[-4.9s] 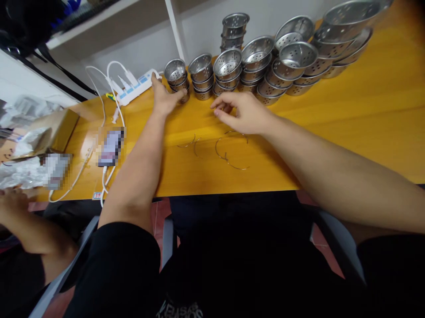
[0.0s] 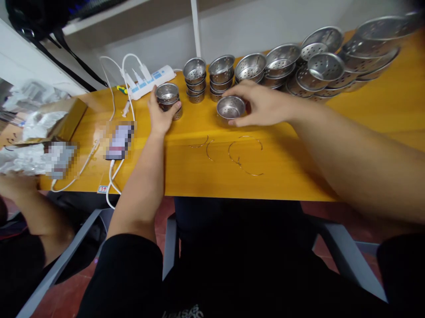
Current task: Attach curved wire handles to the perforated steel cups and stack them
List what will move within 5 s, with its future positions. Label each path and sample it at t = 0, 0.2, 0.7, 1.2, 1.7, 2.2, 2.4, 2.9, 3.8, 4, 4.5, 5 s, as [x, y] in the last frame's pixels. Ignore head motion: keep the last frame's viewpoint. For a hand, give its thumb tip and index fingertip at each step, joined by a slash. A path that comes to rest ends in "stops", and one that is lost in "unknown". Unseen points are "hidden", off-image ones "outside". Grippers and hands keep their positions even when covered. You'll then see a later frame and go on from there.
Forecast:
small perforated steel cup: [230, 110] [240, 115] [234, 117] [228, 120] [209, 108] [210, 108] [214, 111] [220, 115] [220, 117] [220, 117] [220, 116] [215, 111]
curved wire handle: [251, 137] [251, 137] [251, 137] [249, 139] [244, 131] [240, 112] [239, 107] [236, 113] [234, 118] [232, 118] [231, 118] [226, 110]
left hand: [181, 101]/[164, 87] [176, 97]/[152, 87] [207, 103]/[200, 85] [226, 133]/[221, 126] [218, 120]/[206, 95] [210, 128]/[208, 97] [217, 129]/[215, 101] [225, 130]/[222, 105] [228, 132]/[225, 107] [230, 134]/[226, 107] [228, 134]/[225, 106] [221, 127]/[216, 100]
right hand: [223, 128]/[217, 100] [236, 127]/[231, 106] [247, 125]/[252, 120] [252, 142]/[257, 141] [239, 138]/[243, 130] [229, 107]/[236, 107] [226, 102]/[231, 106] [220, 108]/[224, 112] [229, 120]/[232, 116] [226, 121]/[233, 116] [223, 124]/[232, 119] [228, 114]/[223, 113]

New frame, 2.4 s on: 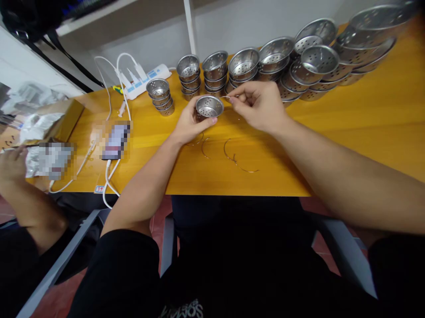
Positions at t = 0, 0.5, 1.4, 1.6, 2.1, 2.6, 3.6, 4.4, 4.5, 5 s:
small perforated steel cup: [209, 109] [215, 112] [215, 114] [215, 114] [215, 113] [210, 108] [210, 108] [221, 104] [221, 103] [226, 98]
curved wire handle: [232, 103] [229, 109] [225, 114] [223, 114] [222, 115] [218, 107] [217, 109] hidden hidden hidden
left hand: [211, 127]/[209, 99] [220, 127]/[217, 102] [222, 129]/[220, 105] [224, 131]/[220, 104] [223, 131]/[220, 103] [216, 125]/[210, 97] [217, 122]/[210, 100] [202, 115]/[197, 104] stops
right hand: [219, 99]/[224, 103] [214, 105]/[218, 109] [220, 117]/[225, 112] [217, 117]/[226, 113] [214, 121]/[225, 116] [221, 111]/[216, 110] [213, 120]/[214, 114] [223, 111]/[223, 108] [224, 110]/[223, 106] [227, 102]/[229, 103]

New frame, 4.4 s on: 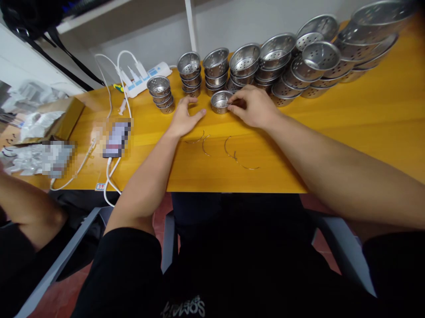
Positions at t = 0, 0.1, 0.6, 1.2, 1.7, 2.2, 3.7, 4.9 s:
small perforated steel cup: [159, 87] [159, 87] [159, 87] [159, 87] [156, 85] [157, 86] [157, 87] [203, 116]
curved wire handle: [247, 168] [247, 168] [247, 168] [247, 168] [247, 168] [247, 168] [247, 168] [223, 159]
left hand: [202, 113]/[197, 102] [202, 113]/[197, 102] [202, 113]/[197, 103] [171, 85]/[147, 73] [174, 79]/[159, 82] [172, 83]/[158, 79] [169, 86]/[152, 82] [212, 122]/[205, 112]
right hand: [224, 109]/[224, 106] [225, 108]/[223, 105] [227, 100]/[229, 101] [227, 110]/[230, 104] [229, 99]/[229, 97] [226, 101]/[229, 102] [230, 101]/[227, 105] [222, 144]/[224, 141]

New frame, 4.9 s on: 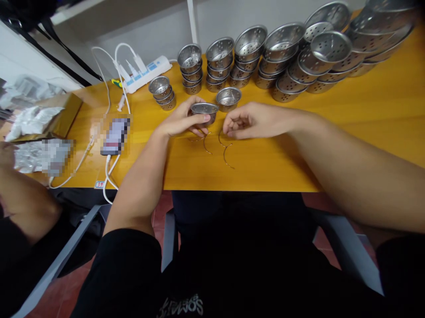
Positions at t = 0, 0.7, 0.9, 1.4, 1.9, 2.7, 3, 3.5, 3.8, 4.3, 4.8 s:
small perforated steel cup: [204, 111] [209, 113] [209, 111] [201, 103] [201, 102] [202, 100] [198, 104] [202, 101] [206, 102] stops
curved wire handle: [220, 138] [215, 139] [215, 140] [218, 138] [218, 142] [236, 95] [235, 88] [238, 89] [234, 87] [234, 88] [237, 82]
curved wire handle: [224, 156] [213, 150] [213, 151] [217, 148] [223, 146] stops
curved wire handle: [204, 143] [204, 143] [211, 149] [232, 145] [245, 145] stops
curved wire handle: [197, 139] [197, 139] [197, 139] [218, 136] [223, 140] stops
left hand: [213, 118]/[205, 108] [215, 114]/[212, 110] [213, 105]/[211, 108] [207, 102]/[202, 99] [211, 113]/[202, 93] [202, 124]/[202, 89] [206, 124]/[205, 91] [211, 121]/[202, 89] [212, 123]/[208, 89] [220, 117]/[210, 89] [218, 119]/[210, 90]
right hand: [224, 141]/[225, 138] [222, 139]/[223, 141] [220, 140]/[215, 138] [226, 143]/[225, 143] [228, 140]/[226, 139] [229, 88]/[236, 92] [227, 92]/[233, 90] [231, 83]/[237, 89] [228, 88]/[229, 89] [221, 94]/[233, 92] [225, 86]/[230, 85]

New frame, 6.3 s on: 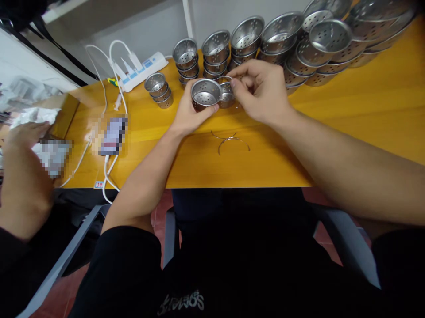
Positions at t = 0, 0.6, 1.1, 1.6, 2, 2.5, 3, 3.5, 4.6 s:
small perforated steel cup: [206, 94] [202, 94] [207, 95] [213, 97] [215, 97] [212, 99] [212, 101] [212, 100] [211, 97]
curved wire handle: [229, 78] [226, 83] [225, 85] [228, 85] [229, 84] [225, 94] [221, 101] [220, 103] [213, 101]
left hand: [215, 110]/[206, 82] [216, 110]/[204, 82] [215, 112]/[207, 84] [222, 120]/[214, 81] [231, 114]/[217, 82] [219, 113]/[219, 93] [226, 118]/[218, 92] [226, 114]/[218, 91] [219, 115]/[215, 81]
right hand: [220, 82]/[224, 85] [216, 89]/[224, 88] [213, 91]/[222, 90] [216, 90]/[218, 92] [208, 91]/[218, 84] [210, 94]/[220, 96] [213, 113]/[226, 104] [209, 113]/[224, 104] [213, 114]/[204, 108]

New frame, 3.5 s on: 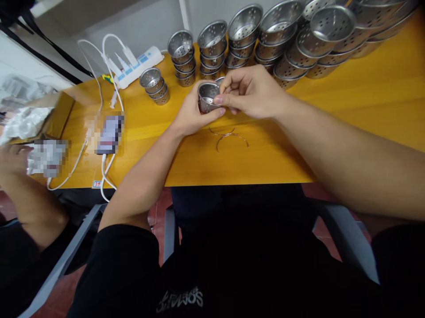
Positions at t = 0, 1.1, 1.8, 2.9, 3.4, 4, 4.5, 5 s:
small perforated steel cup: [220, 81] hidden [216, 97] [209, 100] stops
small perforated steel cup: [209, 95] [207, 93] [202, 84] [207, 86] stops
small perforated steel cup: [151, 79] [151, 79] [151, 79] [151, 79] [151, 79] [148, 79] [167, 66] [174, 69]
curved wire handle: [220, 140] [220, 140] [220, 140] [220, 140] [220, 140] [220, 136] [223, 132] [223, 125]
curved wire handle: [242, 138] [242, 138] [242, 138] [242, 138] [242, 138] [242, 138] [251, 139] [248, 136]
curved wire handle: [220, 133] [220, 133] [220, 133] [220, 133] [220, 133] [218, 126] [226, 123] [225, 124]
left hand: [223, 110]/[215, 86] [217, 111]/[212, 76] [209, 99]/[197, 74] [208, 104]/[199, 75] [167, 71]/[140, 59] [152, 79]/[144, 73] [181, 86]/[153, 56] [185, 86]/[161, 56]
right hand: [205, 109]/[221, 99] [210, 110]/[201, 104] [215, 107]/[214, 104] [209, 101]/[203, 81] [215, 128]/[215, 118] [230, 132]/[231, 130] [235, 134]/[240, 132] [232, 129]/[234, 125]

